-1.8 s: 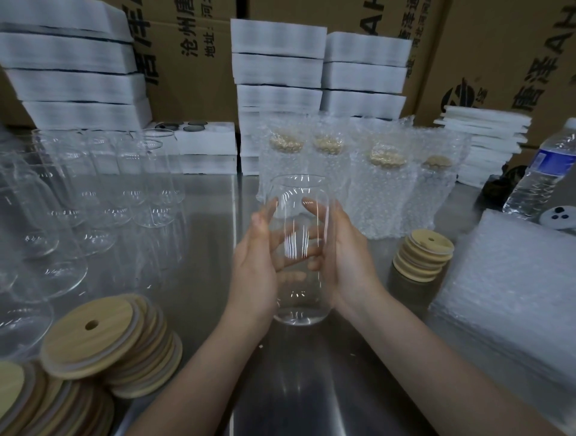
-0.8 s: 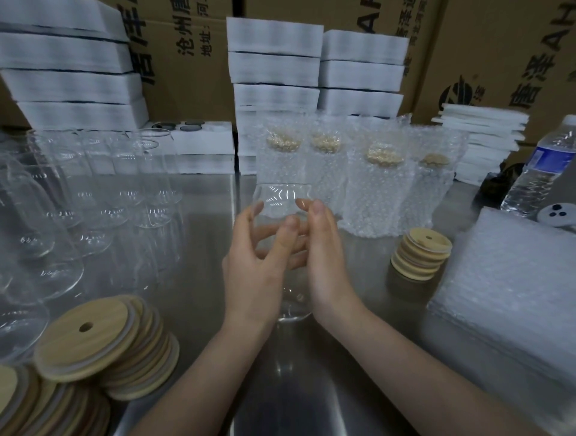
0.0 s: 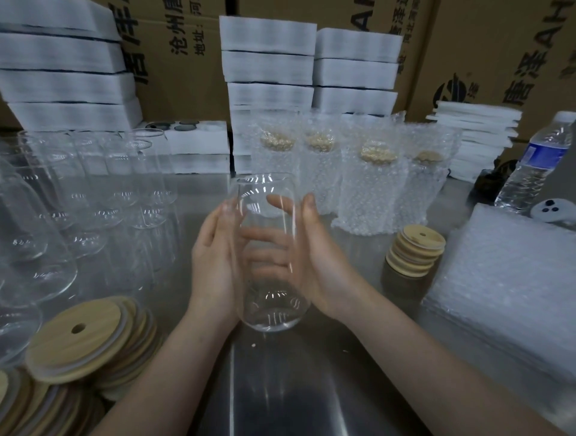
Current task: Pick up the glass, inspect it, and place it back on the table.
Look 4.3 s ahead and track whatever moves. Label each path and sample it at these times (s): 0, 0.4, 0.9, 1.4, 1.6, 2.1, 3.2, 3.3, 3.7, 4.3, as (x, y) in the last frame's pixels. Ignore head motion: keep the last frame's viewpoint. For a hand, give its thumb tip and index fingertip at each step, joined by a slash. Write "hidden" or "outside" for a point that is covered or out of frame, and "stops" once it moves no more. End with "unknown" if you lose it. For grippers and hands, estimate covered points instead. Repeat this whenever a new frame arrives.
clear drinking glass: (269, 253) (287, 245) (282, 252) (280, 252) (280, 256) (284, 259) (276, 242) (278, 242) (272, 240) (263, 227)
left hand: (232, 203)/(245, 203) (264, 209)/(269, 199) (242, 207)/(273, 206) (240, 207)/(278, 208) (238, 208)/(276, 210) (291, 231)/(284, 211) (314, 263)/(290, 202) (317, 265)/(293, 204) (313, 265)/(290, 206) (297, 245)/(240, 191)
right hand: (306, 197)/(263, 200) (299, 192)/(282, 198) (322, 195)/(295, 212) (306, 207)/(295, 207) (306, 193)/(281, 191) (301, 206)/(285, 192) (302, 210)/(316, 215) (307, 209)/(320, 216) (312, 208)/(314, 197) (300, 213)/(287, 181)

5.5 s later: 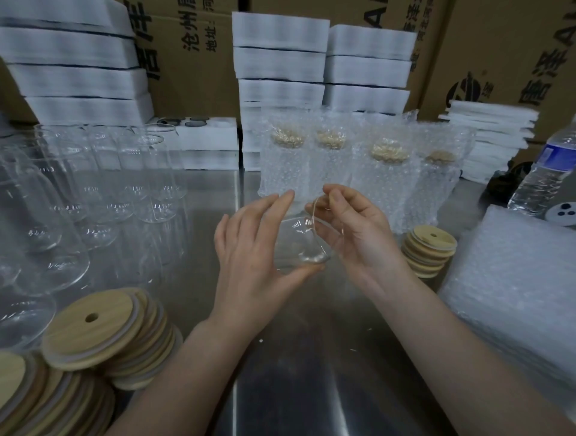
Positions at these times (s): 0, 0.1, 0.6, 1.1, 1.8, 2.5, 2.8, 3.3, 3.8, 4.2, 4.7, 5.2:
clear drinking glass: (284, 238) (285, 234) (232, 217) (242, 218) (241, 227) (248, 234) (254, 236) (266, 236) (268, 236) (260, 223) stops
left hand: (323, 259)/(288, 190) (322, 258)/(280, 187) (179, 194)/(210, 197) (238, 192)/(254, 203) (209, 197)/(272, 216) (217, 203)/(273, 211) (221, 204)/(277, 211) (235, 203)/(290, 212) (231, 207)/(291, 219) (221, 204)/(252, 199) (276, 206)/(243, 194) (240, 197)/(252, 204)
right hand: (331, 195)/(322, 190) (330, 197)/(319, 191) (268, 250)/(272, 208) (261, 250)/(273, 193) (284, 228)/(262, 196) (261, 267)/(263, 197) (242, 282)/(272, 204) (243, 268)/(270, 199) (301, 209)/(286, 207) (267, 237)/(282, 202) (290, 220)/(284, 190) (300, 221)/(283, 212)

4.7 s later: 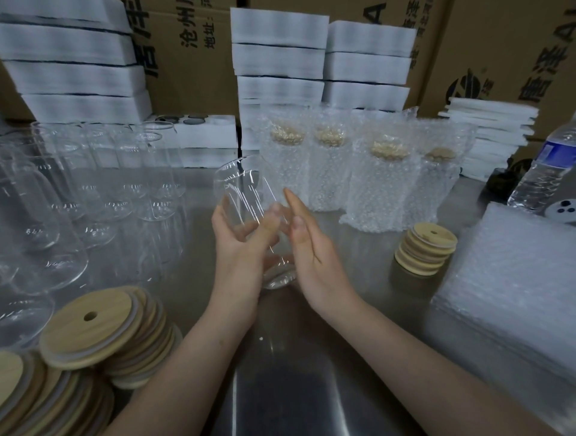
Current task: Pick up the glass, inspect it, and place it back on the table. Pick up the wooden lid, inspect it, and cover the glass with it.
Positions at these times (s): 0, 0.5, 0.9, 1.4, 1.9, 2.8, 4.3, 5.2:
clear drinking glass: (256, 220) (260, 220) (258, 223) (229, 214) stops
round wooden lid: (435, 235) (435, 235) (435, 235) (401, 227) (370, 219) (320, 235) (299, 237) (300, 232)
left hand: (276, 203)/(243, 192) (240, 194)/(251, 201) (232, 206)/(229, 181) (232, 209)/(194, 188) (242, 211)/(197, 193) (323, 246)/(313, 196) (279, 216)/(280, 201) (311, 246)/(290, 189)
right hand: (290, 218)/(284, 187) (300, 218)/(283, 209) (355, 209)/(352, 186) (403, 239)/(411, 226) (376, 193)/(361, 190) (314, 213)/(284, 211) (313, 198)/(278, 225) (327, 195)/(276, 235)

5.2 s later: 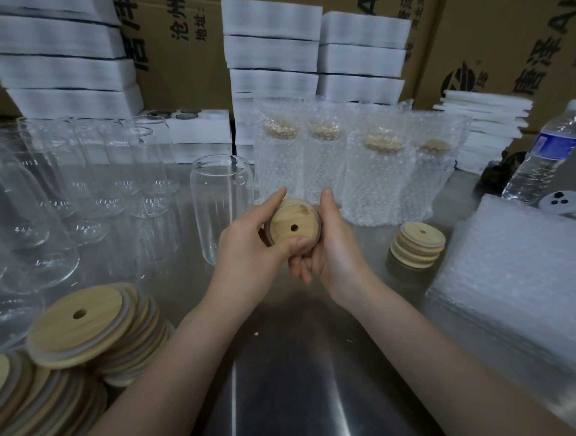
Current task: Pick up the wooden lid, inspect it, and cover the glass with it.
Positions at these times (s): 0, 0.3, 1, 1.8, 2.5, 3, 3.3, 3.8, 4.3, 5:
clear drinking glass: (221, 209) (221, 209) (221, 209) (221, 209) (223, 209) (254, 204) (265, 210) (271, 209) stops
round wooden lid: (293, 226) (298, 228) (285, 231) (302, 212) (303, 211) (322, 194) (321, 186) (307, 183) (305, 184) (300, 183)
left hand: (306, 240)/(284, 183) (284, 220)/(289, 190) (300, 231)/(285, 205) (240, 192)/(246, 185) (259, 228)/(201, 194) (268, 240)/(222, 186) (267, 243)/(236, 179) (266, 247)/(245, 178) (264, 248)/(246, 178) (277, 246)/(241, 180)
right hand: (321, 189)/(270, 230) (322, 189)/(279, 233) (301, 199)/(269, 238) (322, 190)/(283, 207) (314, 195)/(288, 199) (338, 180)/(314, 191) (320, 186)/(321, 160) (307, 199)/(307, 165) (304, 198)/(309, 161) (305, 195)/(308, 157)

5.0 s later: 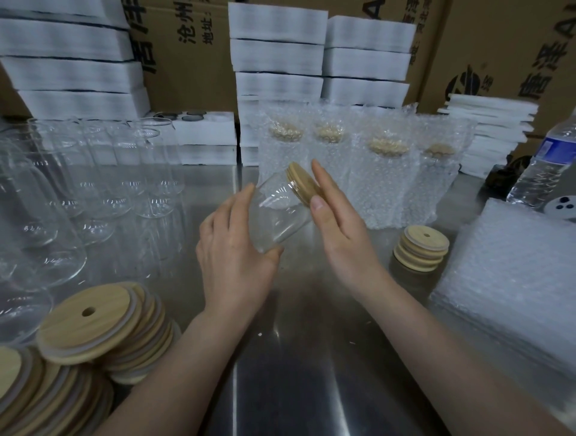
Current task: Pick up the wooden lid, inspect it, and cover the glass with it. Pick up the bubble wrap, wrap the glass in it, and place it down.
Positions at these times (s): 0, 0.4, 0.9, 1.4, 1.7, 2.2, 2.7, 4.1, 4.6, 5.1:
clear drinking glass: (275, 211) (242, 205) (204, 212) (203, 217) (203, 217) (203, 217) (203, 217) (203, 217) (195, 213) (241, 198)
round wooden lid: (305, 185) (247, 163) (196, 164) (195, 164) (195, 164) (195, 164) (195, 164) (195, 164) (193, 165) (304, 141)
bubble wrap bag: (512, 271) (512, 271) (552, 275) (466, 257) (414, 228) (333, 252) (283, 208) (262, 233) (302, 235) (343, 237)
left hand: (281, 247)/(247, 182) (271, 228)/(207, 189) (238, 221)/(172, 203) (246, 212)/(186, 156) (316, 237)/(301, 192) (315, 268)/(320, 269) (289, 233)/(271, 246) (271, 241)/(282, 265) unknown
right hand: (310, 198)/(313, 160) (467, 200)/(470, 174) (469, 229)/(484, 207) (498, 188)/(506, 160) (445, 186)/(439, 150) (358, 193)/(349, 175) (269, 250)/(277, 210) (274, 194)/(268, 147) (169, 208)/(204, 150) (259, 164)/(294, 140)

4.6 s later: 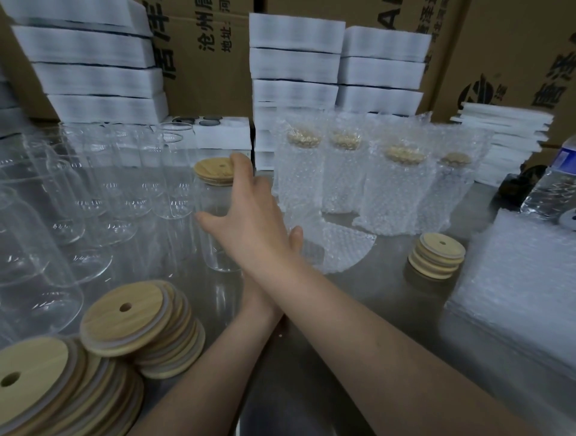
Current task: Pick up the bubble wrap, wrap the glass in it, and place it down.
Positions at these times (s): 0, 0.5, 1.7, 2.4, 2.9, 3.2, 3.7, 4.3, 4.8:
clear drinking glass: (219, 216) (268, 203) (347, 205) (350, 196) (345, 205) (342, 210) (339, 214) (333, 217) (359, 187)
round wooden lid: (219, 170) (332, 150) (383, 149) (403, 153) (393, 158) (378, 157) (369, 160) (363, 162) (414, 144)
bubble wrap bag: (328, 240) (368, 243) (325, 238) (327, 232) (324, 237) (322, 245) (317, 247) (305, 246) (314, 237)
right hand: (195, 211)/(230, 155) (292, 171)/(320, 148) (348, 185)/(384, 136) (355, 176)/(407, 149) (341, 188)/(401, 156) (339, 200)/(381, 148) (337, 211)/(372, 148) (335, 215)/(364, 151) (364, 181)/(414, 146)

